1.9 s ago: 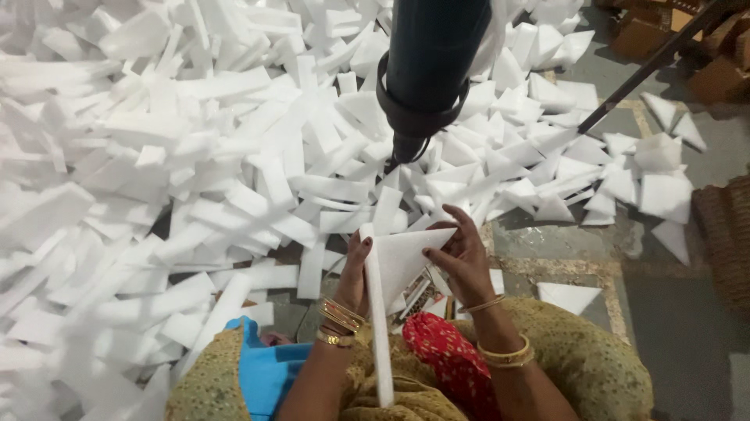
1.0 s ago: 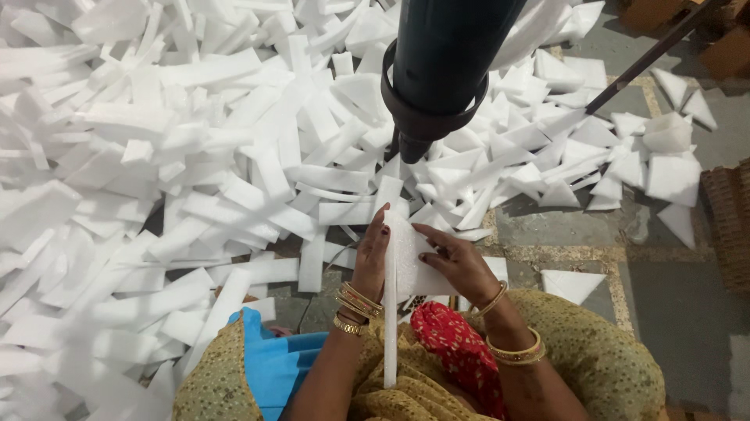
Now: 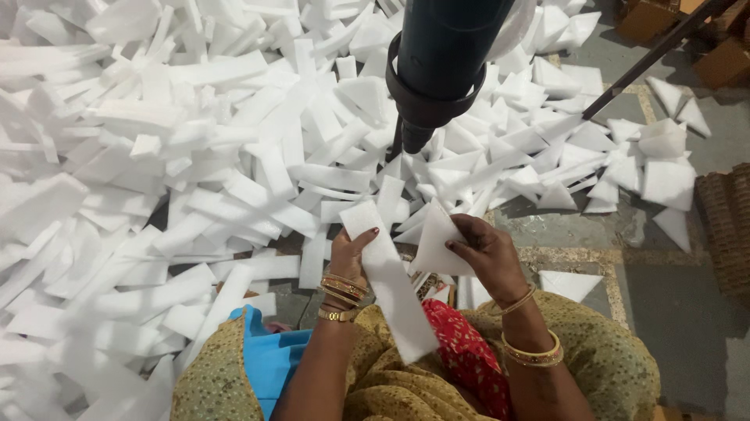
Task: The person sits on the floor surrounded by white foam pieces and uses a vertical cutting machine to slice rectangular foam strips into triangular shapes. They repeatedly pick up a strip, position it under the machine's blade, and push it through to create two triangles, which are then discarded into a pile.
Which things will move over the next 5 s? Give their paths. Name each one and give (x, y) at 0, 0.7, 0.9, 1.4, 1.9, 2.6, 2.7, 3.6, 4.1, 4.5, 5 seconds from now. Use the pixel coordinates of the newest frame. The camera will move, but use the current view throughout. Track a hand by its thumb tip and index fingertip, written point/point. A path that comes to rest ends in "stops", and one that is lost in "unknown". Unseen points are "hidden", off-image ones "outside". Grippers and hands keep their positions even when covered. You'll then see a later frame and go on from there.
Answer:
white foam strip: (388, 281) (374, 288) (379, 289) (381, 292) (388, 265) (411, 232) (414, 256) (354, 248) (334, 245) (347, 290) (355, 277)
white foam triangle: (439, 248) (415, 250) (405, 257) (405, 255) (412, 230) (439, 196) (438, 211) (385, 255) (366, 264) (378, 310) (381, 296)
left hand: (374, 231)/(370, 218) (366, 214)/(366, 196) (372, 214)/(373, 193) (367, 215)/(378, 196) (373, 188)/(387, 172) (388, 141)/(412, 138) (389, 162)/(412, 157) (332, 202)/(347, 199) (333, 221)/(318, 198) (350, 254)/(336, 229) (355, 245)/(342, 223)
right hand: (449, 245)/(449, 220) (430, 262)/(435, 254) (422, 261)/(418, 232) (424, 259)/(413, 225) (421, 227)/(413, 192) (446, 182)/(433, 149) (447, 202)/(434, 169) (395, 250)/(387, 237) (439, 210)/(444, 195) (416, 243)/(418, 227) (422, 242)/(420, 230)

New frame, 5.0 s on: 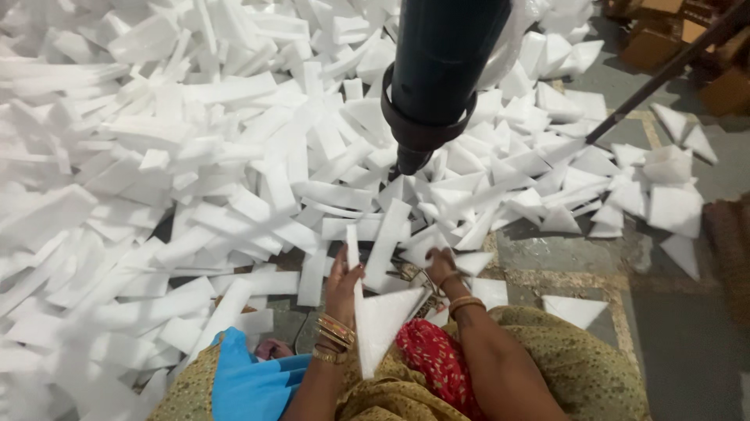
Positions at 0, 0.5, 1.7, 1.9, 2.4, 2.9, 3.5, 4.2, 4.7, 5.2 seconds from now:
white foam strip: (359, 299) (346, 280) (362, 289) (362, 294) (365, 294) (390, 274) (415, 244) (395, 289) (397, 288) (397, 232)
white foam triangle: (384, 320) (373, 296) (391, 304) (390, 305) (393, 307) (417, 292) (448, 270) (423, 305) (424, 305) hidden
white foam triangle: hidden (389, 248) (381, 249) (381, 255) (383, 259) (415, 243) (444, 215) (418, 252) (423, 257) hidden
left hand: (360, 267)/(347, 245) (345, 255)/(315, 238) (352, 255)/(345, 230) (352, 254)/(343, 230) (351, 253)/(343, 230) (378, 228)/(376, 202) (398, 187)/(405, 162) (380, 242)/(374, 213) (395, 251)/(388, 219) (389, 272)/(364, 215)
right hand: (428, 267)/(426, 254) (406, 243)/(405, 222) (390, 246)/(382, 219) (389, 249)/(380, 223) (390, 254)/(379, 226) (419, 234)/(408, 206) (454, 203)/(447, 169) (423, 245)/(410, 212) (419, 247)/(409, 209) (431, 237)/(427, 217)

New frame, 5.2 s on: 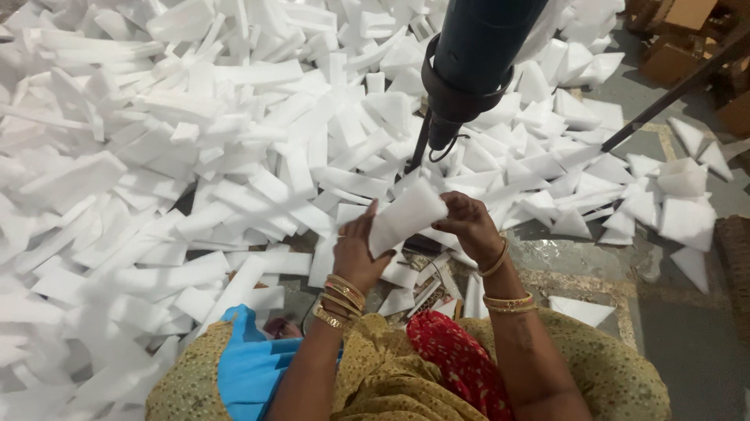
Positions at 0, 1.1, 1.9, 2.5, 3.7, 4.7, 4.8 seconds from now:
white foam strip: (405, 216) (373, 220) (374, 224) (375, 223) hidden hidden hidden
white foam strip: hidden (383, 257) (383, 257) (383, 257) (383, 257) (398, 210) (402, 216)
left hand: (395, 255)/(375, 198) (342, 255)/(328, 211) (342, 257)/(331, 213) (347, 253)/(327, 211) (313, 219)/(305, 212) (399, 268)/(387, 246) (403, 271)/(392, 247)
right hand: (437, 223)/(434, 203) (413, 222)/(400, 201) (412, 218)/(397, 206) (422, 213)/(409, 208) (475, 282)/(505, 270) (458, 299)/(480, 271) (458, 298)/(478, 275)

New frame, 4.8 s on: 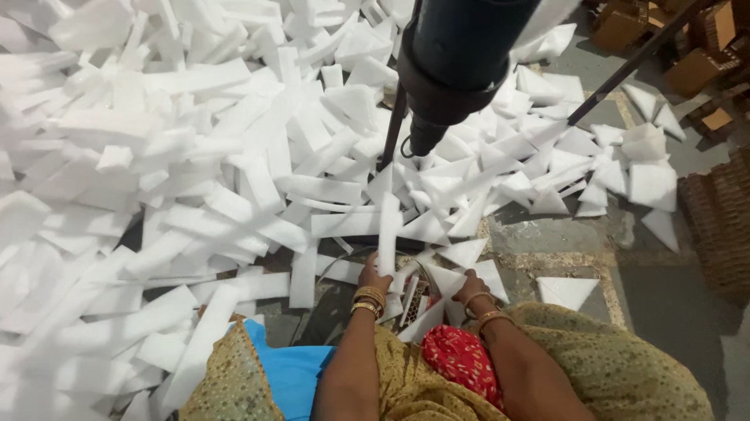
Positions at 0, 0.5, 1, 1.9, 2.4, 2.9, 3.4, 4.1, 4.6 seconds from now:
white foam strip: (388, 234) (419, 255) (456, 256) (451, 345) (458, 344) (455, 337) (463, 327) (462, 332) (468, 360)
white foam triangle: (445, 280) (441, 233) (442, 252) (437, 237) (436, 241) (437, 239) (438, 220) (443, 214) (437, 243)
left hand: (389, 277)/(375, 253) (399, 277)/(389, 237) (426, 260)/(412, 222) (410, 250)/(399, 211) (414, 257)/(405, 210) (419, 260)/(406, 211) (402, 218)/(410, 187) (393, 211)/(400, 176) (403, 243)/(395, 210)
right hand: (448, 298)/(465, 271) (443, 247)/(460, 235) (432, 248)/(438, 212) (448, 241)/(448, 209) (445, 242)/(444, 210) (445, 240)/(444, 208) (442, 213)/(438, 180) (451, 201)/(437, 167) (447, 236)/(442, 197)

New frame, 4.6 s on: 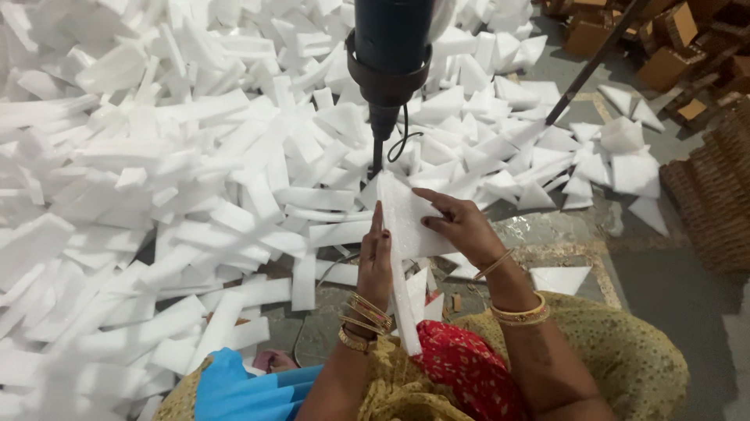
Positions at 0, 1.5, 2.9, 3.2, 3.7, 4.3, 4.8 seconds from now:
white foam strip: (397, 264) (351, 273) (359, 261) (361, 268) (365, 267) (368, 269) (374, 241)
white foam triangle: (415, 229) (379, 282) (388, 274) (388, 282) (388, 285) (393, 287) (404, 259)
white foam triangle: hidden (418, 286) (387, 224) (379, 231) (384, 239) (389, 241) (393, 208)
left hand: (385, 233)/(377, 206) (343, 244)/(329, 226) (350, 234)/(344, 216) (355, 234)/(344, 212) (354, 233)/(351, 213) (358, 232)/(358, 214) (364, 194)/(368, 182)
right hand: (423, 222)/(415, 189) (407, 332)/(401, 288) (425, 234)/(414, 221) (410, 239)/(400, 223) (404, 246)/(395, 216) (406, 246)/(396, 215) (411, 217)/(399, 190)

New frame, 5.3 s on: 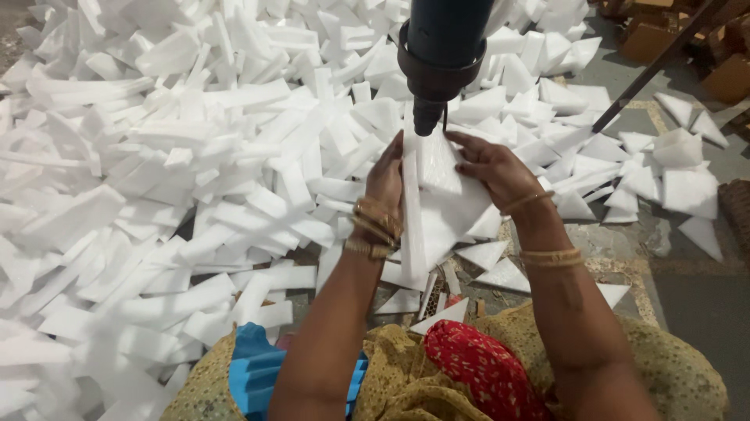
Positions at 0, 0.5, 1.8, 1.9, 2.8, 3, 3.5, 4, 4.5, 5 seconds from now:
white foam strip: (412, 205) (398, 261) (247, 258) (99, 235) hidden hidden hidden hidden hidden hidden
white foam triangle: (446, 225) (427, 278) (134, 210) (115, 205) hidden hidden hidden hidden hidden hidden
white foam triangle: (442, 167) (420, 224) (58, 218) (33, 217) hidden hidden hidden hidden hidden hidden
white foam strip: (327, 267) (327, 267) (327, 267) (327, 267) (327, 267) (327, 267) (334, 250) (339, 252) (374, 282) (412, 238)
white foam triangle: hidden hidden hidden hidden hidden hidden hidden hidden (457, 271) (439, 221)
left hand: (402, 149)/(408, 133) (384, 217)/(384, 193) (196, 230)/(203, 211) (82, 236)/(77, 253) (296, 250)/(293, 252) (320, 263)/(311, 264) (339, 273)/(310, 264) (349, 279)/(322, 260) (381, 278)/(358, 251) (419, 252)/(405, 204)
right hand: (458, 169)/(446, 139) (438, 230)/(425, 193) (397, 211)/(388, 192) (399, 211)/(391, 195) (472, 233)/(471, 227) (474, 251)/(472, 246) (487, 264)/(496, 258) (476, 257)/(475, 240) (465, 262)/(470, 258) (441, 212)/(439, 189)

